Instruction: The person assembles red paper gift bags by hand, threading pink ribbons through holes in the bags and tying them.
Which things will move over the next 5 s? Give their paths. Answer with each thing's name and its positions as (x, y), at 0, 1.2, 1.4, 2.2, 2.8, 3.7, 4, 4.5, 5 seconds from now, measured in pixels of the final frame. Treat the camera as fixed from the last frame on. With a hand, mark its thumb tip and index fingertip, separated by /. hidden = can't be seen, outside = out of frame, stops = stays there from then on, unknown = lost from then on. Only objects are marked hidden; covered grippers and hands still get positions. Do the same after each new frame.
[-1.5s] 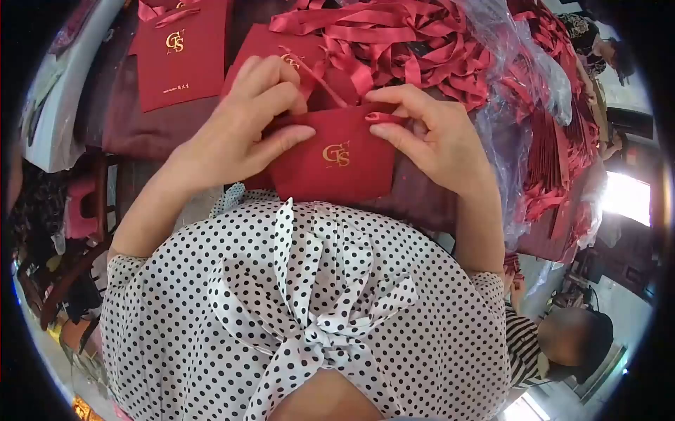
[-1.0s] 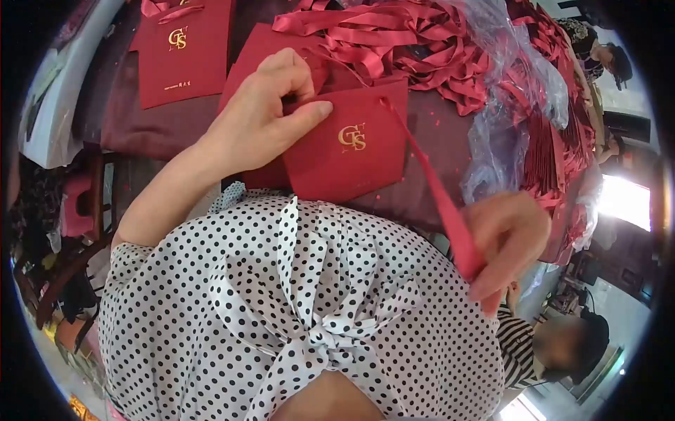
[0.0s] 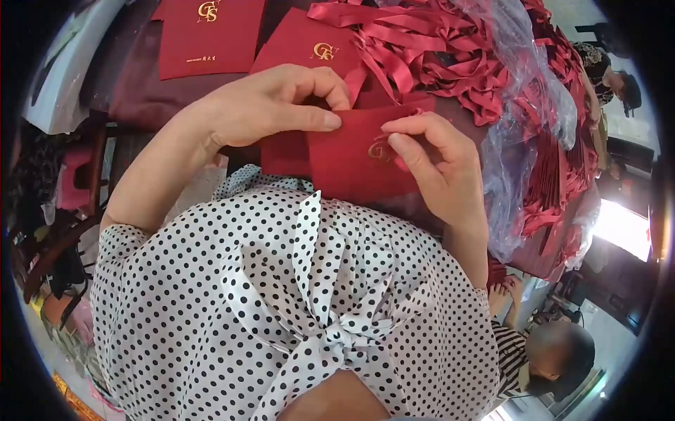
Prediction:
red paper gift bag with gold logo: (364, 154) (338, 159) (335, 160) (335, 168) (350, 158) (244, 8) (185, 56) (203, 30) (196, 41)
red paper gift bag with gold logo: (285, 154) (285, 154) (285, 154) (285, 154) (285, 154) (285, 154) (303, 131) (323, 123) (337, 125)
pink satin ribbon: (399, 142) (344, 125) (348, 126) (346, 132) (372, 154) outside (177, 16) outside outside
left hand: (349, 120)/(341, 128) (335, 121)/(323, 118) (332, 119)/(320, 117) (333, 123)/(325, 126) (334, 137)/(335, 129) (267, 26)/outside (170, 21)/(133, 3) (239, 30)/outside (313, 96)/(321, 77)
right hand: (392, 143)/(393, 131) (354, 142)/(357, 137) (358, 139)/(363, 140) (344, 140)/(358, 125) (379, 167)/(390, 133) (438, 82)/(455, 35) (344, 148)/(349, 106) (392, 117)/(405, 97) (483, 88)/(485, 78)

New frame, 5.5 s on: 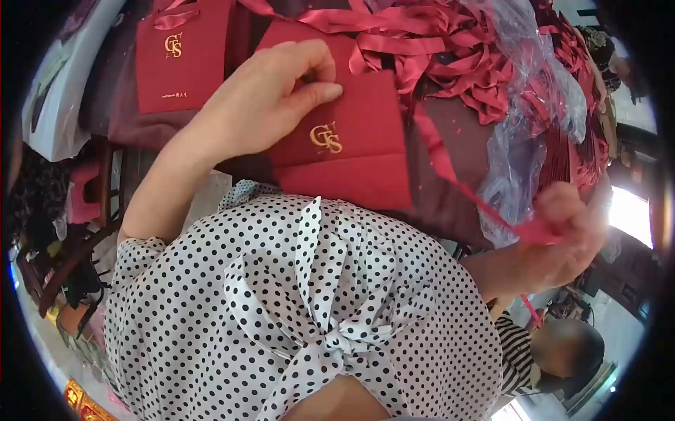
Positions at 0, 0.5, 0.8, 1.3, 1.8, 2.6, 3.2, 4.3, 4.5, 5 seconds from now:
red paper gift bag with gold logo: (340, 143) (334, 157) (337, 167) (338, 169) (335, 170) (346, 168) (355, 153) (342, 173) (340, 175) (332, 177)
pink satin ribbon: (469, 195) (397, 149) (399, 156) (382, 134) (374, 131) (399, 141) (464, 196) (411, 124) (413, 123) (412, 130)
left hand: (323, 103)/(317, 89) (349, 112)/(345, 110) (348, 146)/(350, 132) (359, 142)/(354, 128) (349, 125)/(347, 120) (331, 72)/(323, 59) (338, 118)/(300, 105) (328, 129)/(306, 137) (325, 130)/(305, 139) (327, 126)/(308, 132)
right hand: (587, 246)/(581, 220) (394, 126)/(387, 106) (390, 136)/(390, 130) (392, 144)/(391, 134) (371, 144)/(384, 115) (393, 151)/(403, 124) (512, 296)/(513, 280) (361, 164)/(370, 147) (363, 168)/(369, 156) (346, 155)/(346, 149)

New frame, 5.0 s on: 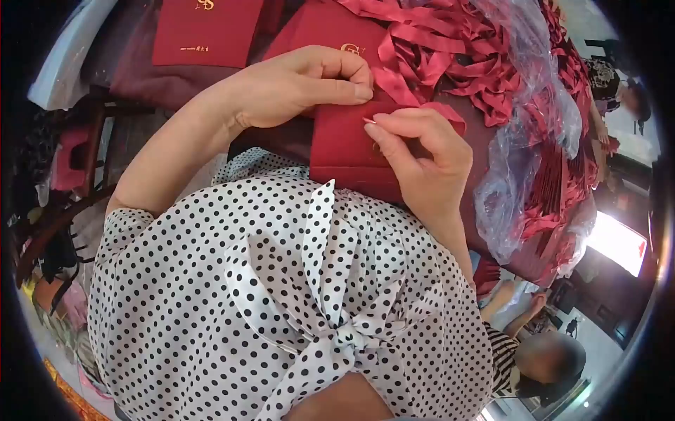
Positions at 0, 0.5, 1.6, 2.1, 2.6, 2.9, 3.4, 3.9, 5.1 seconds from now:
red paper gift bag with gold logo: (356, 149) (348, 149) (373, 150) (398, 157) (399, 138) (463, 143) (414, 110) (388, 110) (370, 120)
pink satin ribbon: (443, 114) (443, 105) (387, 127) (433, 123) (437, 81) hidden hidden hidden hidden
pink satin ribbon: hidden hidden hidden hidden hidden hidden hidden (479, 82) (401, 43)
left hand: (365, 97)/(342, 100) (370, 98)/(350, 98) (359, 115)/(360, 102) (391, 108)/(370, 104) (330, 3)/outside (412, 79)/(421, 72) (406, 63)/(391, 62) (392, 52)/(385, 52) (390, 62)/(388, 57)
right hand: (377, 129)/(379, 122) (366, 118)/(372, 112) (390, 171)/(408, 147) (409, 197)/(418, 165) (438, 156)/(463, 146) (522, 139)/(506, 131) (453, 90)/(444, 85) (470, 90)/(472, 88) (414, 80)/(415, 68)

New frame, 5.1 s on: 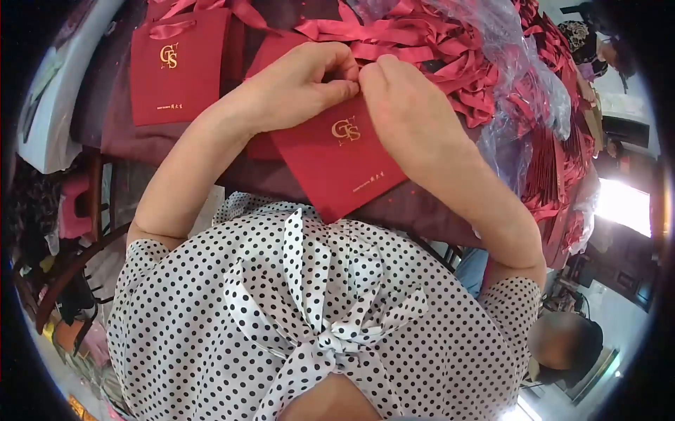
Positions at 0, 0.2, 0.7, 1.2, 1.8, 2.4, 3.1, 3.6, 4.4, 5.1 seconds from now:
red paper gift bag with gold logo: (343, 153) (342, 143) (343, 160) (367, 161) (361, 153) (365, 174) (352, 178) (346, 185) (347, 199) (364, 175)
pink satin ribbon: (362, 67) (369, 56) (371, 101) (410, 120) (477, 190) (391, 135) (366, 142) (365, 151) (365, 168) (398, 166)
left hand: (354, 90)/(352, 84) (354, 87)/(352, 80) (356, 95)/(362, 75) (304, 81)/(307, 57) (332, 121)/(307, 112) (365, 140)/(340, 135) (358, 137)/(343, 133) (355, 153)/(341, 139) (325, 165)/(329, 163) (263, 33)/(273, 21)
right hand: (381, 104)/(381, 91) (370, 85)/(376, 74) (387, 109)/(394, 94) (398, 124)/(406, 103) (520, 291)/(518, 270) (376, 148)/(375, 133) (364, 155)/(378, 155) (367, 161)/(384, 165) (343, 176)/(361, 153) (433, 190)/(437, 177)

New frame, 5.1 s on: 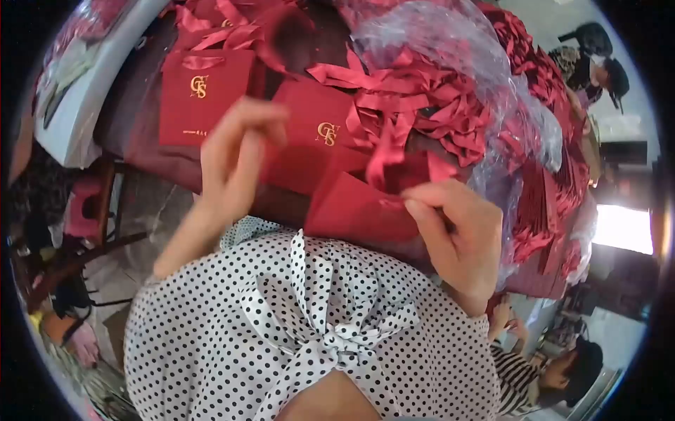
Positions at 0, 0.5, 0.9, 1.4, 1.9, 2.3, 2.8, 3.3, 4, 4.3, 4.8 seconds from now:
red paper gift bag with gold logo: (364, 208) (209, 103) (240, 93) (249, 98) stops
red paper gift bag with gold logo: (319, 137) (326, 140) (343, 171) (361, 182) (361, 182) (361, 182) (349, 188) (351, 195) (350, 205) (350, 229) (356, 195)
pink satin ribbon: (390, 200) (196, 67) (242, 54) (256, 64) stops
pink satin ribbon: hidden hidden hidden (423, 117) (444, 203) (450, 232) (412, 196) (399, 166) (377, 173) (376, 194) (383, 118)
left hand: (296, 84)/(304, 74) (168, 104)/(155, 85) (231, 70)/(219, 40) (348, 134)/(361, 119) (368, 148)/(378, 129) (362, 150)/(378, 127) (362, 155)/(353, 149) (364, 163)/(358, 162) (363, 169)/(361, 165) (367, 157)/(372, 156) (371, 131)/(371, 124)
right hand: (417, 220)/(421, 210) (318, 198)/(322, 144) (360, 226)/(358, 183) (447, 106)/(446, 126) (460, 201)/(462, 200) (460, 196)/(468, 187) (456, 176)/(456, 172) (413, 175)/(413, 164) (384, 179)/(388, 174) (381, 183)/(388, 169) (390, 191)/(404, 179)

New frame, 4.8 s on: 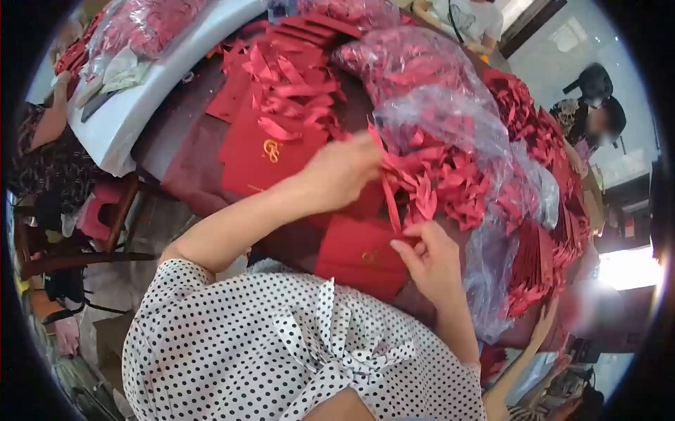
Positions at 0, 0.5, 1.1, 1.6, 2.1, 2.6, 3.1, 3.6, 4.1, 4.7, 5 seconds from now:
red paper gift bag with gold logo: (364, 257) (380, 270) (386, 264) (364, 271) (356, 273) (348, 277) (351, 279) (393, 269) (383, 252) (375, 255) (355, 248)
pink satin ribbon: (389, 195) (395, 228) (436, 279) (389, 258) (366, 251) (356, 249) (384, 233) (386, 215) (382, 188) (404, 188) (392, 183)
left hand: (379, 205)/(380, 200) (373, 253)/(367, 242) (368, 237)/(356, 230) (365, 238)/(357, 246) (364, 242)/(355, 240) (356, 233)/(348, 239) (343, 255)/(349, 251) (368, 177)/(366, 185) (350, 189)/(350, 178) (387, 148)/(385, 141) (380, 152)/(378, 140)
right hand: (392, 254)/(404, 245) (409, 259)/(420, 245) (429, 345)/(435, 325) (373, 267)/(376, 264) (370, 260)/(378, 261) (356, 253)/(369, 247) (361, 270)/(374, 256) (410, 265)/(426, 261) (368, 304)/(400, 294) (436, 196)/(439, 204) (449, 210)/(453, 211)

